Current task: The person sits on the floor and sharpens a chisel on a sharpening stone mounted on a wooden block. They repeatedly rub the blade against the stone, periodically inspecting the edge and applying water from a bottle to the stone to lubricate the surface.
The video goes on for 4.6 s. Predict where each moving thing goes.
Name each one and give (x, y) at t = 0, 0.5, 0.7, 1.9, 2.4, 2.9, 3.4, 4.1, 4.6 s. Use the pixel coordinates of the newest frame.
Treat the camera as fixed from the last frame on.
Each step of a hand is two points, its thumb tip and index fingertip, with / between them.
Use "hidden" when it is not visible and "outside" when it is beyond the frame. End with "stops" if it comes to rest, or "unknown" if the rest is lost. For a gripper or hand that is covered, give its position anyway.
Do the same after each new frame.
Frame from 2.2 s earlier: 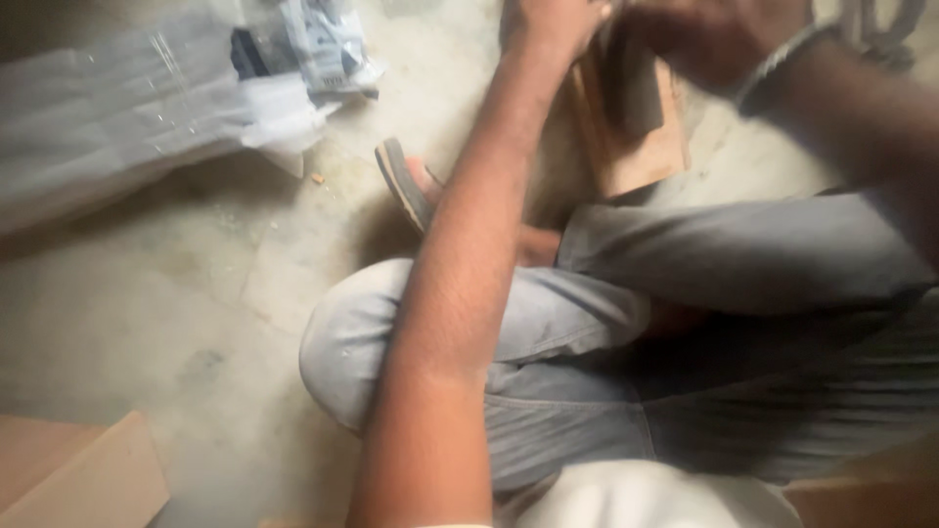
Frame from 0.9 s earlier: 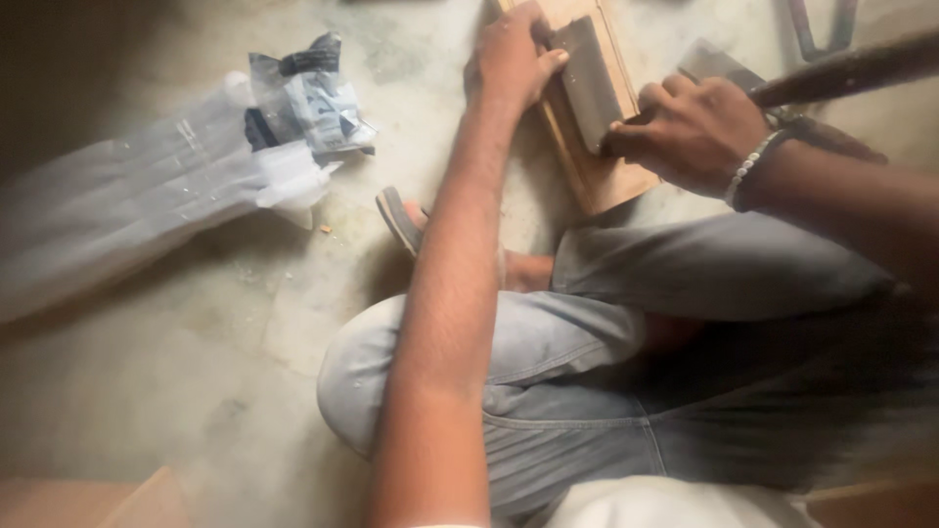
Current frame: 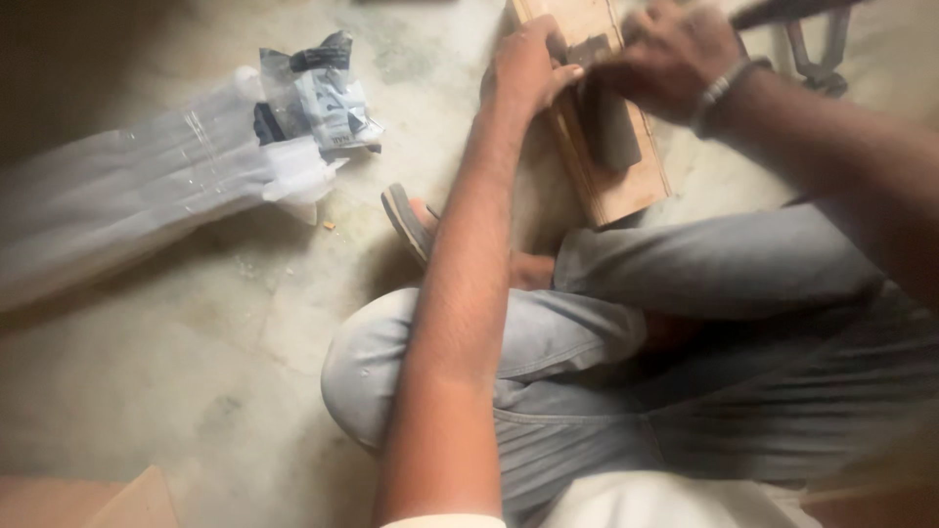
wide chisel with dark handle: (741, 22) (753, 55) (768, 106) (741, 1) (748, 37) (778, 108) (750, 41) (720, 184) (713, 191)
left hand: (577, 78)/(555, 54) (579, 73)/(556, 49) (576, 73)/(553, 49) (575, 66)/(556, 39) (574, 64)/(553, 40) (574, 67)/(553, 44) (557, 39)/(534, 17) (747, 144)/(745, 115) (718, 140)/(735, 92)
right hand: (618, 81)/(614, 83) (616, 108)/(615, 107) (628, 140)/(620, 136) (603, 62)/(596, 57) (625, 97)/(622, 102) (631, 147)/(624, 142) (689, 47)/(678, 17) (741, 108)/(663, 163) (731, 111)/(647, 157)

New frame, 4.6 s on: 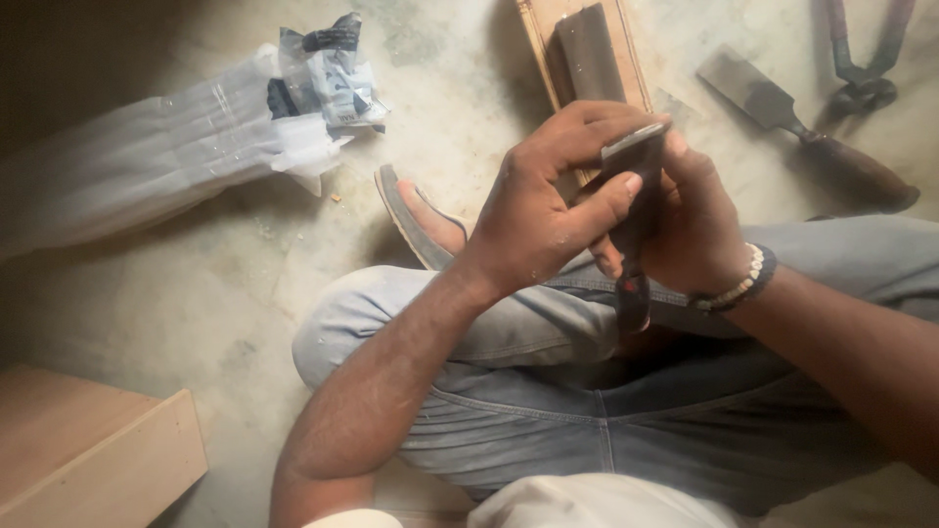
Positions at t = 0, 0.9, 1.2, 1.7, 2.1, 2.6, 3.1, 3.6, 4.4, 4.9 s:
wide chisel with dark handle: (634, 227) (635, 227) (637, 228) (642, 217) (639, 228) (639, 231) (648, 227) (682, 234) (666, 239) (662, 266)
left hand: (630, 178)/(661, 122) (648, 128)/(650, 132) (607, 123)/(613, 133) (625, 140)/(628, 132) (649, 162)/(662, 118) (641, 162)/(644, 138) (649, 197)/(658, 167) (659, 180)/(693, 117) (659, 170)/(671, 128) (681, 183)/(652, 150)
right hand: (680, 135)/(591, 170) (664, 129)/(591, 146) (670, 133)/(588, 176) (704, 115)/(609, 157) (687, 126)/(602, 155) (691, 131)/(605, 166) (714, 126)/(619, 150) (663, 175)/(644, 161) (657, 170)/(628, 159) (693, 112)/(652, 195)

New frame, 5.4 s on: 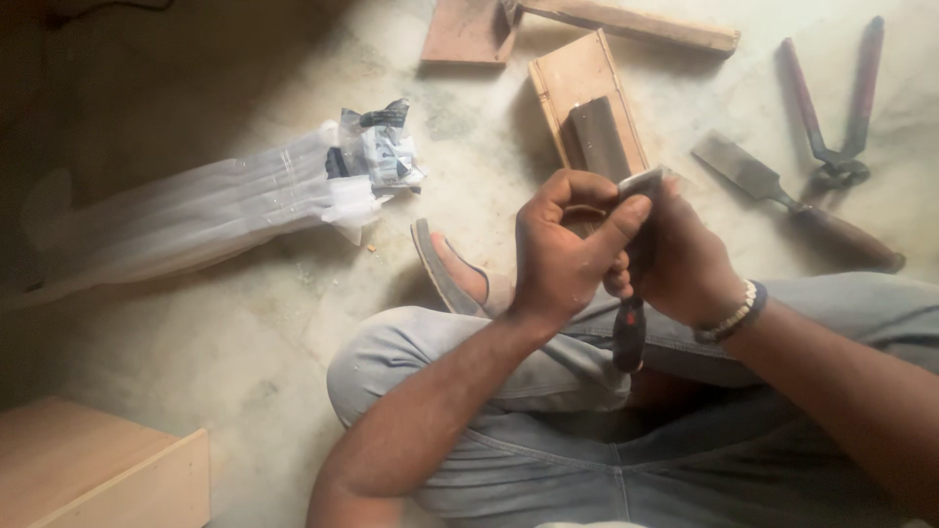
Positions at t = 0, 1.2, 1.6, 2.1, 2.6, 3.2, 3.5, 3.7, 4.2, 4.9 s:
wide chisel with dark handle: (635, 267) (714, 95) (717, 94) (757, 154) (751, 121) (758, 148) (738, 110) (766, 134) (735, 101) (758, 78)
left hand: (637, 205)/(616, 200) (586, 116)/(562, 93) (589, 109)/(565, 92) (590, 108)/(569, 94) (589, 110)/(568, 94) (594, 109)/(574, 91) (590, 112)/(571, 92) (590, 109)/(572, 90) (588, 111)/(573, 90) (602, 114)/(585, 91)
right hand: (674, 178)/(616, 219) (598, 140)/(592, 145) (613, 134)/(598, 136) (628, 176)/(621, 170) (625, 143)/(613, 140) (635, 175)/(625, 165) (627, 147)/(613, 141) (635, 158)/(615, 150) (626, 137)/(624, 133) (631, 113)/(636, 111)

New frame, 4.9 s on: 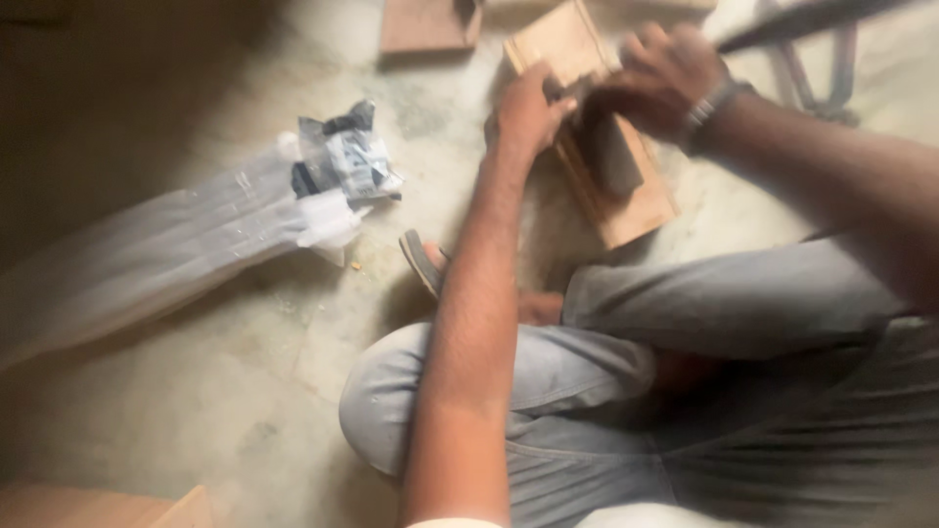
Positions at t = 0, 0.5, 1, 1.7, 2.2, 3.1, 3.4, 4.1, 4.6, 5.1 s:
wide chisel with dark handle: (734, 43) (755, 143) (698, 211) (692, 201) (682, 216) (677, 211) (678, 223) (652, 217) (654, 232) (679, 211)
left hand: (574, 102)/(555, 81) (537, 63)/(536, 56) (704, 150)/(708, 131) (702, 145)/(711, 100) (695, 140)/(681, 149) (632, 130)/(617, 146) (679, 156)/(667, 135) (649, 145)/(649, 123) (636, 133)/(639, 135) (625, 105)/(633, 112)
right hand: (615, 92)/(618, 91) (807, 69)/(689, 75) (708, 121)/(647, 175) (705, 129)/(651, 181) (687, 146)/(611, 182) (721, 113)/(639, 168) (701, 125)/(630, 163) (654, 158)/(609, 196) (658, 169)/(606, 200) (701, 135)/(636, 173)

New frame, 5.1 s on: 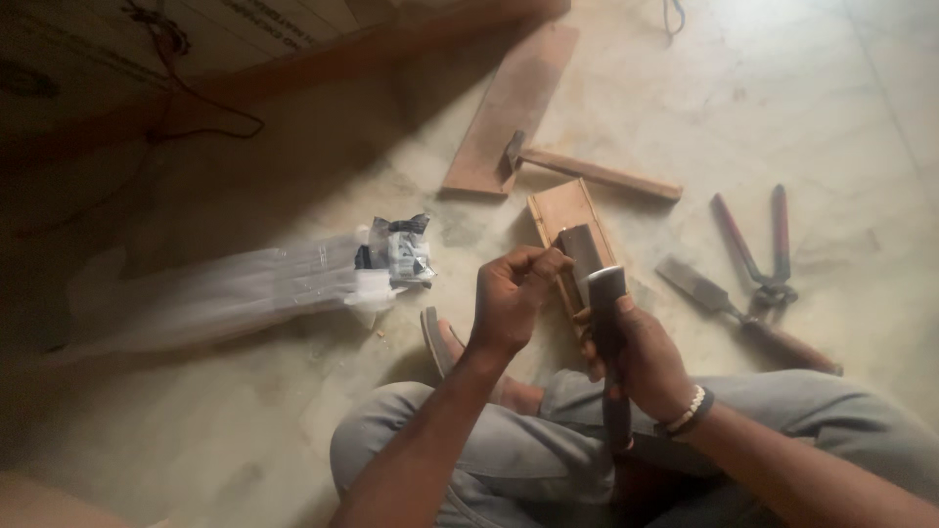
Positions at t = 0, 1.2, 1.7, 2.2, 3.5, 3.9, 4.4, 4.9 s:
wide chisel with dark handle: (612, 356) (608, 344) (606, 348) (603, 353) (698, 280) (707, 286) (690, 264) (674, 243)
left hand: (558, 260)/(570, 268) (614, 298)/(611, 269) (603, 291)/(598, 277) (591, 274)/(593, 278) (567, 241)/(548, 233) (570, 241)/(548, 233) (567, 240)/(545, 234) (566, 240)/(553, 228)
right hand: (628, 297)/(582, 318) (631, 302)/(589, 325) (625, 303)/(583, 328) (615, 299)/(571, 322) (596, 289)/(597, 291) (602, 289)/(602, 291) (584, 266)/(584, 273) (580, 261)/(581, 269)

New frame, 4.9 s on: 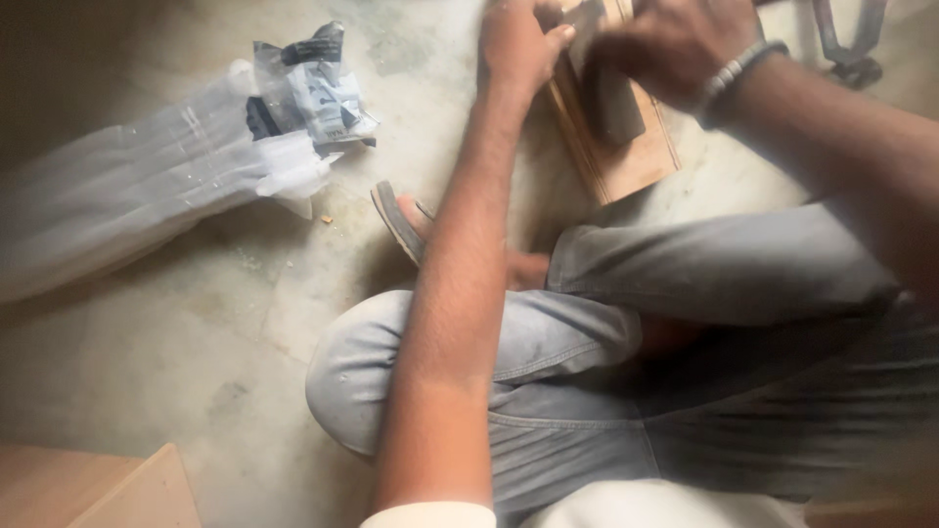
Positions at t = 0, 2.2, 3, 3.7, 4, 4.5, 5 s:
wide chisel with dark handle: (756, 4) outside (788, 105) outside stops
clear plastic water bottle: hidden outside (433, 89) (567, 103) (615, 120) (581, 131) (527, 116)
blue bottle cap: hidden hidden (388, 28) (616, 39) (703, 63) (679, 125) outside
left hand: (571, 30)/(550, 12) outside (479, 75)/(403, 57) (607, 121)/(547, 65) (624, 161)/(589, 94) (587, 177)/(574, 104) (531, 159)/(512, 91)
right hand: (611, 61)/(609, 74) (753, 15)/(717, 30) outside/(731, 35) outside (681, 78)/(703, 55) (685, 134)/(672, 123) (727, 7)/outside

